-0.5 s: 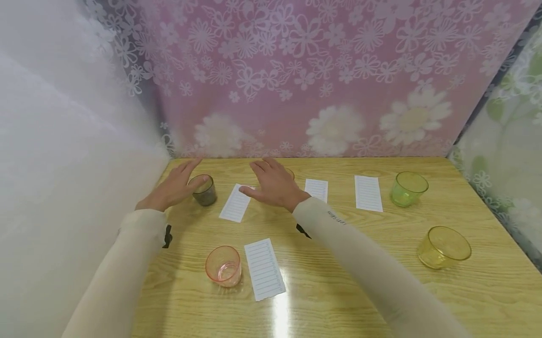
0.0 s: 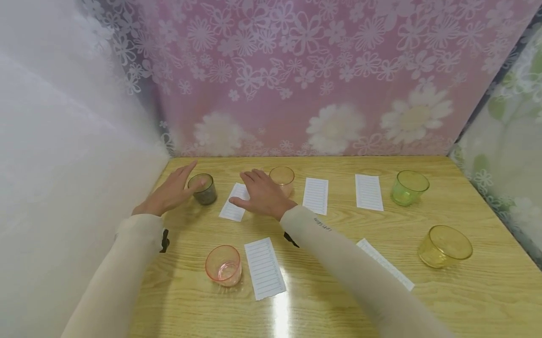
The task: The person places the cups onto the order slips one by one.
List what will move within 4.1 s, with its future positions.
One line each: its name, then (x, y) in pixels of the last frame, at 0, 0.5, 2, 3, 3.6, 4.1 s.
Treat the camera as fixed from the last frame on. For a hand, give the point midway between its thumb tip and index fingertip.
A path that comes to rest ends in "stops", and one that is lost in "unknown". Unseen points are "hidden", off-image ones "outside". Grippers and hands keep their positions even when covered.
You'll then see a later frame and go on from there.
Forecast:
dark gray glass cup: (203, 190) (203, 188) (203, 186) (220, 190) (227, 196) (228, 196)
left hand: (208, 171) (207, 178) (210, 182) (228, 186) (233, 191) (233, 189)
right hand: (242, 186) (242, 195) (248, 205) (244, 209) unknown

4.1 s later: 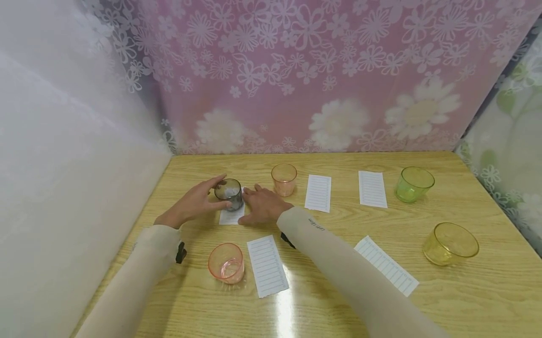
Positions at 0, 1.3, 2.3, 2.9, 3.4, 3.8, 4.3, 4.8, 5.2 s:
pink glass cup: (227, 263) (227, 263) (227, 263) (227, 263) (226, 264) (231, 260) (244, 251) (257, 250) (265, 250)
left hand: (235, 187) (218, 198) (222, 234) (230, 258) (236, 262) (240, 258) (253, 249) (265, 248) (273, 250)
right hand: (246, 207) (265, 221) (277, 246) (280, 257) (281, 259) (282, 259) (286, 260) stops

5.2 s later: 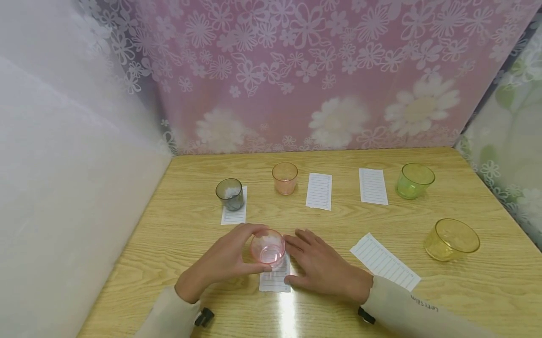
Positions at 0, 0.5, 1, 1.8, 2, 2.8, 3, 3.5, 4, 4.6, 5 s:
left hand: (276, 249) (280, 250) (281, 251) (282, 248) (282, 245) (294, 217) (303, 212) (327, 211) (350, 217) (367, 236) (372, 253)
right hand: (289, 259) (290, 261) (290, 260) (291, 258) (294, 255) (314, 229) (321, 224) (346, 214) (369, 211) (400, 212) (415, 214)

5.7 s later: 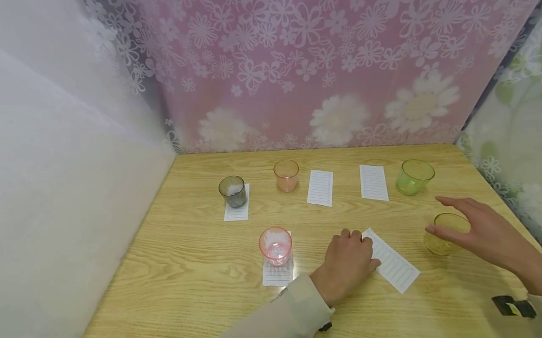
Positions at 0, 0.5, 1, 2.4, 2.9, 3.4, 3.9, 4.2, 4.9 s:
yellow glass cup: (445, 234) (450, 235) (448, 235) (425, 227) (418, 227) (403, 230) (390, 236) (386, 237) (385, 237)
white lined order slip: (390, 260) (390, 260) (388, 259) (380, 253) (380, 251) (382, 258) stops
left hand: (375, 257) (375, 259) (372, 257) (369, 245) (367, 244) (369, 240) stops
right hand: (437, 213) (446, 221) (445, 222) (421, 216) (412, 219) (400, 222) (388, 229) (383, 231) (380, 230)

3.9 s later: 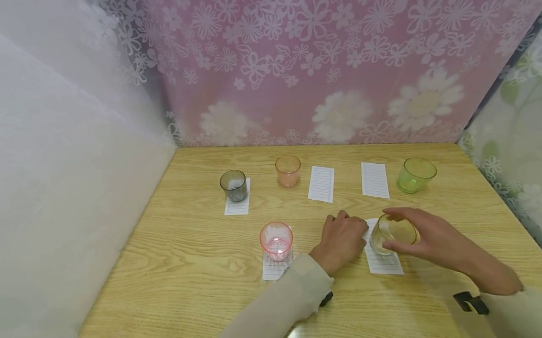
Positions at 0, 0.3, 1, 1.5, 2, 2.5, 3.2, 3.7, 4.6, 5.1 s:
left hand: (371, 237) (371, 236) (371, 236) (363, 226) (356, 202) (332, 170) (301, 149) (293, 152) (293, 163) (293, 165)
right hand: (389, 227) (384, 229) (381, 228) (382, 212) (368, 194) (355, 168) (338, 156) (334, 158) (335, 176) (334, 180)

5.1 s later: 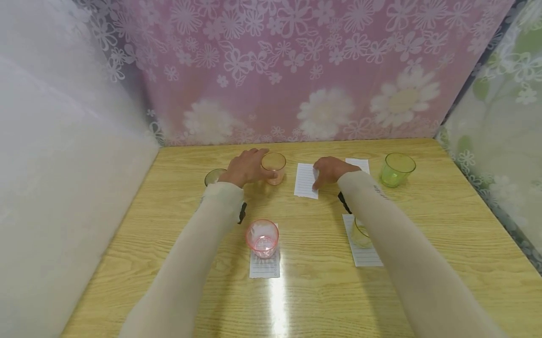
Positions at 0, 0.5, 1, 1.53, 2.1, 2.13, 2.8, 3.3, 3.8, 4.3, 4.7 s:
orange glass cup: (274, 168) (273, 167) (273, 166) (272, 164) (275, 164) (275, 164) (280, 171) (280, 175) stops
white lined order slip: (307, 180) (306, 180) (303, 180) (295, 182) (288, 187) (287, 187) (283, 191) stops
left hand: (278, 162) (279, 163) (279, 162) (279, 159) (281, 160) (281, 160) (285, 166) (287, 171) (288, 172) (290, 166) (291, 156)
right hand: (319, 177) (321, 184) (318, 183) (308, 182) (300, 184) (299, 184) (298, 190) (299, 193) (299, 193) (302, 177) (319, 168)

